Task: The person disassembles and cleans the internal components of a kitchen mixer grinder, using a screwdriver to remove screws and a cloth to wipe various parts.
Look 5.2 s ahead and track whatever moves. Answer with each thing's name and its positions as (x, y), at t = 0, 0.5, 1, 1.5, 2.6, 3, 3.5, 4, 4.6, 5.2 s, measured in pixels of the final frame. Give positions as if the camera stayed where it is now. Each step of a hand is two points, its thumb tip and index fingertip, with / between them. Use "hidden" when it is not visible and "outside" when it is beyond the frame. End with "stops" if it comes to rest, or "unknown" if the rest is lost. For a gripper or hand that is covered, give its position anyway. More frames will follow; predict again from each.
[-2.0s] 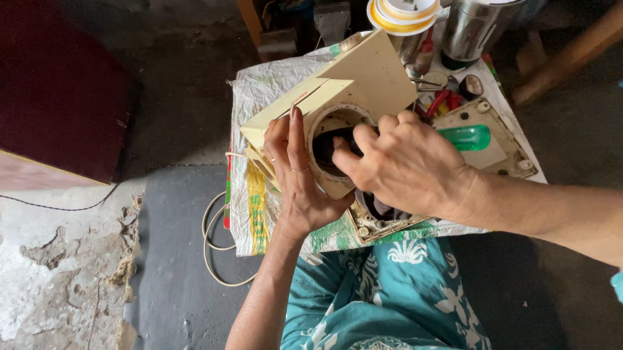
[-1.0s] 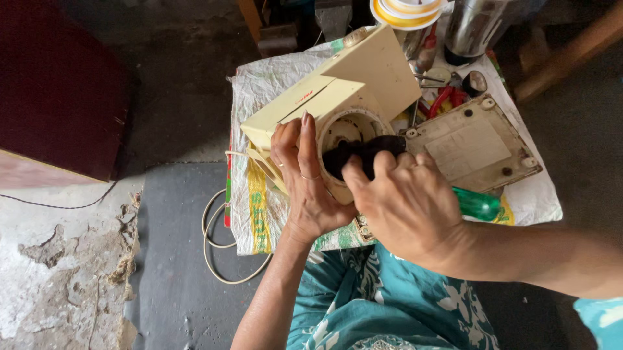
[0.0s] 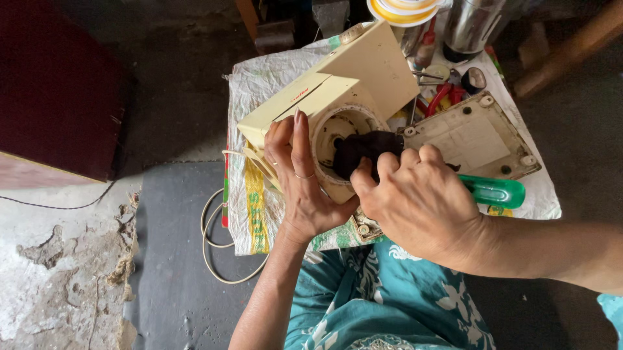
cream mixer grinder housing: (335, 97) (339, 95) (346, 100) (340, 99) (334, 97) (336, 98) (342, 98) (343, 99) (345, 98) (347, 96)
dark cloth: (360, 151) (362, 149) (349, 143) (371, 154) (363, 149) (360, 147) (358, 145) (391, 204) (386, 203) (389, 213)
green-handled screwdriver: (477, 189) (471, 196) (461, 188) (500, 164) (484, 166) (471, 186) (462, 195) (493, 156) (481, 143) (465, 160)
left hand: (359, 170)/(300, 114) (359, 166)/(297, 112) (361, 183)/(295, 113) (367, 183)/(304, 119) (363, 170)/(294, 108) (360, 163)/(292, 109) (354, 173)/(300, 113) (360, 186)/(287, 116) (363, 178)/(297, 111) (358, 179)/(288, 108)
right hand: (380, 188)/(384, 177) (376, 189)/(369, 169) (370, 169)/(362, 156) (404, 175)/(405, 167) (376, 177)/(385, 168) (370, 187)/(370, 168) (361, 185)/(355, 162) (397, 134)/(378, 116) (385, 163)/(378, 159) (373, 133)/(363, 121)

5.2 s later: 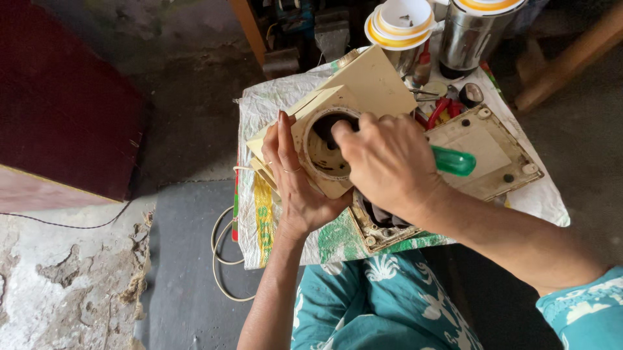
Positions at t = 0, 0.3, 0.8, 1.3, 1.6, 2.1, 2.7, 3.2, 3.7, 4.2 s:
cream mixer grinder housing: (334, 107) (333, 108) (321, 121) (322, 104) (321, 102) (323, 107) (315, 105) (321, 106) (322, 108) (317, 103)
dark cloth: (380, 212) (384, 213) (387, 181) (376, 215) (370, 211) (379, 217) (402, 182) (379, 221) (403, 187) (396, 204)
green-handled screwdriver: (444, 159) (449, 153) (486, 105) (437, 161) (452, 171) (439, 162) (524, 89) (434, 154) (522, 105) (442, 122)
left hand: (349, 181)/(282, 118) (347, 178)/(274, 116) (349, 184)/(278, 113) (357, 175)/(279, 109) (357, 173)/(276, 109) (353, 179)/(282, 113) (359, 172)/(273, 107) (361, 170)/(269, 107) (351, 177)/(268, 105) (346, 177)/(270, 107)
right hand: (360, 140)/(352, 130) (367, 163)/(360, 163) (357, 91)/(334, 83) (354, 144)/(357, 136) (365, 151)/(386, 148) (355, 149)/(356, 138) (405, 114)/(383, 111) (371, 161)/(383, 164) (388, 127)/(368, 118) (359, 130)/(376, 131)

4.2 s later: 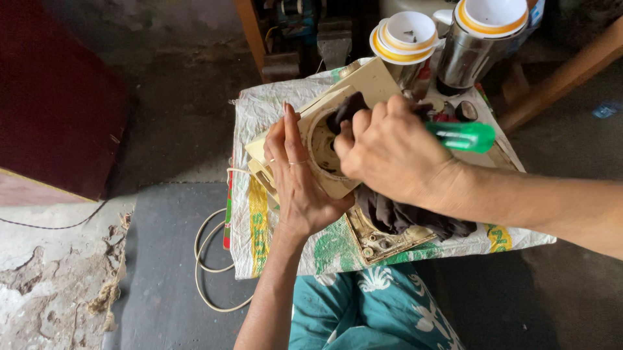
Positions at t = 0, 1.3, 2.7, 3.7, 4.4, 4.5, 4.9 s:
cream mixer grinder housing: (329, 107) (335, 108) (334, 105) (339, 115) (343, 114) (344, 115) (349, 124)
dark cloth: (399, 212) (389, 221) (378, 215) (390, 212) (393, 206) (394, 209) (388, 221)
green-handled screwdriver: (448, 135) (431, 151) (455, 154) (461, 132) (456, 118) (460, 123) (456, 148)
left hand: (349, 183)/(285, 106) (357, 183)/(285, 105) (354, 182)/(286, 108) (354, 189)/(294, 113) (355, 186)/(291, 111) (361, 185)/(294, 117) (367, 205)/(313, 137)
right hand: (366, 137)/(383, 139) (363, 145)/(377, 141) (376, 155)/(383, 158) (380, 159)/(368, 161) (385, 147)/(359, 157) (389, 152)/(364, 160) (371, 172)/(366, 174)

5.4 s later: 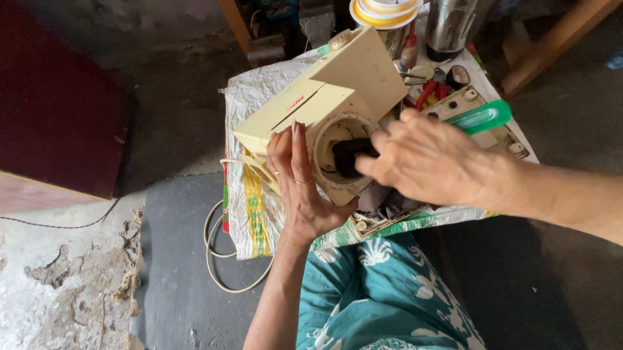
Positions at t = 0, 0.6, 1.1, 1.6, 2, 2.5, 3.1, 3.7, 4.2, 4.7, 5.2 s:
cream mixer grinder housing: (328, 107) (324, 105) (328, 106) (329, 104) (320, 100) (322, 99) (314, 108) (304, 125) (317, 129) (315, 121) (314, 121)
dark cloth: (375, 194) (352, 153) (350, 152) (376, 187) (350, 150) (334, 141) (385, 194) (396, 196) (409, 184) stops
green-handled screwdriver: (465, 122) (463, 180) (445, 197) (491, 137) (466, 161) (438, 181) (449, 116) (532, 99) (456, 135) (418, 153) (418, 153)
left hand: (358, 185)/(296, 125) (353, 176)/(299, 125) (345, 179)/(289, 119) (358, 181)/(290, 120) (351, 177)/(289, 118) (336, 172)/(277, 113) (340, 165)/(263, 98) (323, 156)/(236, 82) (305, 141)/(218, 65) (290, 126)/(205, 50) (284, 123)/(205, 53)
right hand: (384, 157)/(381, 156) (372, 184)/(369, 176) (354, 187)/(351, 169) (396, 148)/(378, 153) (372, 173)/(368, 165) (345, 170)/(341, 160) (354, 114)/(343, 110) (401, 113)/(380, 102) (407, 140)/(405, 118) (384, 100)/(409, 74) (382, 105)/(405, 83)

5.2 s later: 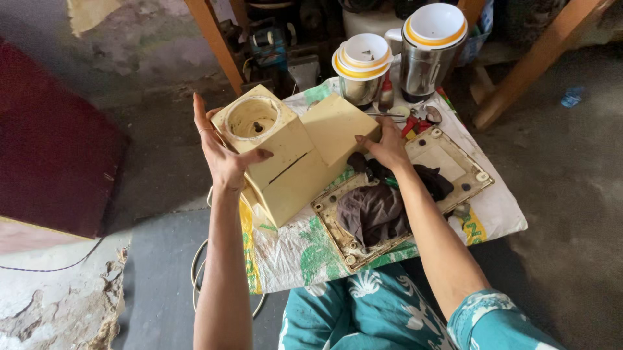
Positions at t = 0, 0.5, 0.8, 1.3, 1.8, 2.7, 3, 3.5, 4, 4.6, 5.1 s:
dark cloth: (380, 206) (380, 206) (380, 206) (380, 206) (379, 202) (379, 208) (376, 209) (352, 194) (356, 213) (368, 214) (426, 179)
green-handled screwdriver: (391, 181) hidden hidden hidden hidden (399, 172) (391, 168) (368, 179) (306, 208) (315, 243) (314, 245)
left hand: (267, 153)/(195, 92) (269, 147)/(195, 95) (348, 183)/(345, 138) (350, 192)/(338, 165) (358, 195)/(343, 177) (346, 196)/(342, 192) (342, 185)/(341, 191) (384, 224)/(338, 167) (313, 216)/(302, 200) (317, 251)/(309, 238) (313, 257)/(307, 245)
right hand: (356, 137)/(376, 118) (356, 142)/(378, 116) (351, 140)/(356, 114) (356, 130)/(352, 126) (359, 156)/(363, 148) (390, 193)/(402, 162) (390, 174)/(403, 157) (366, 189)/(375, 164) (412, 137)/(412, 125) (371, 231)/(379, 177) (458, 162)/(462, 152)

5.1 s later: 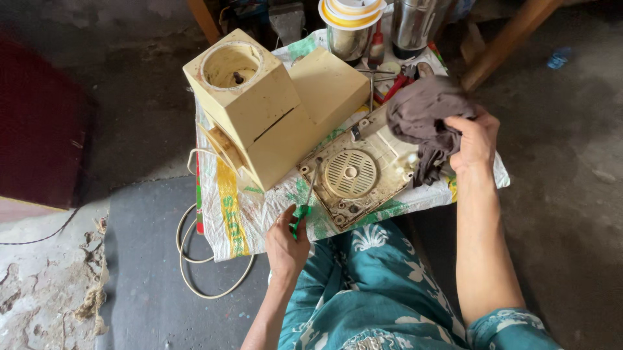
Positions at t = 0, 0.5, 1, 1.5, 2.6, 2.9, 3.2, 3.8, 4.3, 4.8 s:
dark cloth: (428, 117) (404, 122) (415, 110) stops
green-handled screwdriver: (303, 208) (327, 203) (336, 210) (362, 200) (404, 113) (397, 121) (392, 113) (404, 122) stops
dirty cream base plate: (382, 156) (390, 152) (393, 150) (407, 134) (398, 135) stops
left hand: (302, 219)/(296, 207) (333, 211)/(319, 194) (336, 209)/(321, 195) (374, 201)/(364, 193) (296, 114)/(232, 75) (273, 117)/(187, 40) (262, 116)/(190, 46) (259, 108)/(167, 45) (229, 94)/(157, 30) (179, 66)/(197, 64)
right hand: (449, 117)/(454, 107) (396, 131)/(420, 105) (445, 142)/(463, 145) (469, 97)/(469, 100) (414, 123)/(419, 111) (389, 138)/(410, 115) (385, 129)/(408, 106) (324, 114)/(331, 102) (329, 106)/(325, 106) (381, 66)/(352, 71)

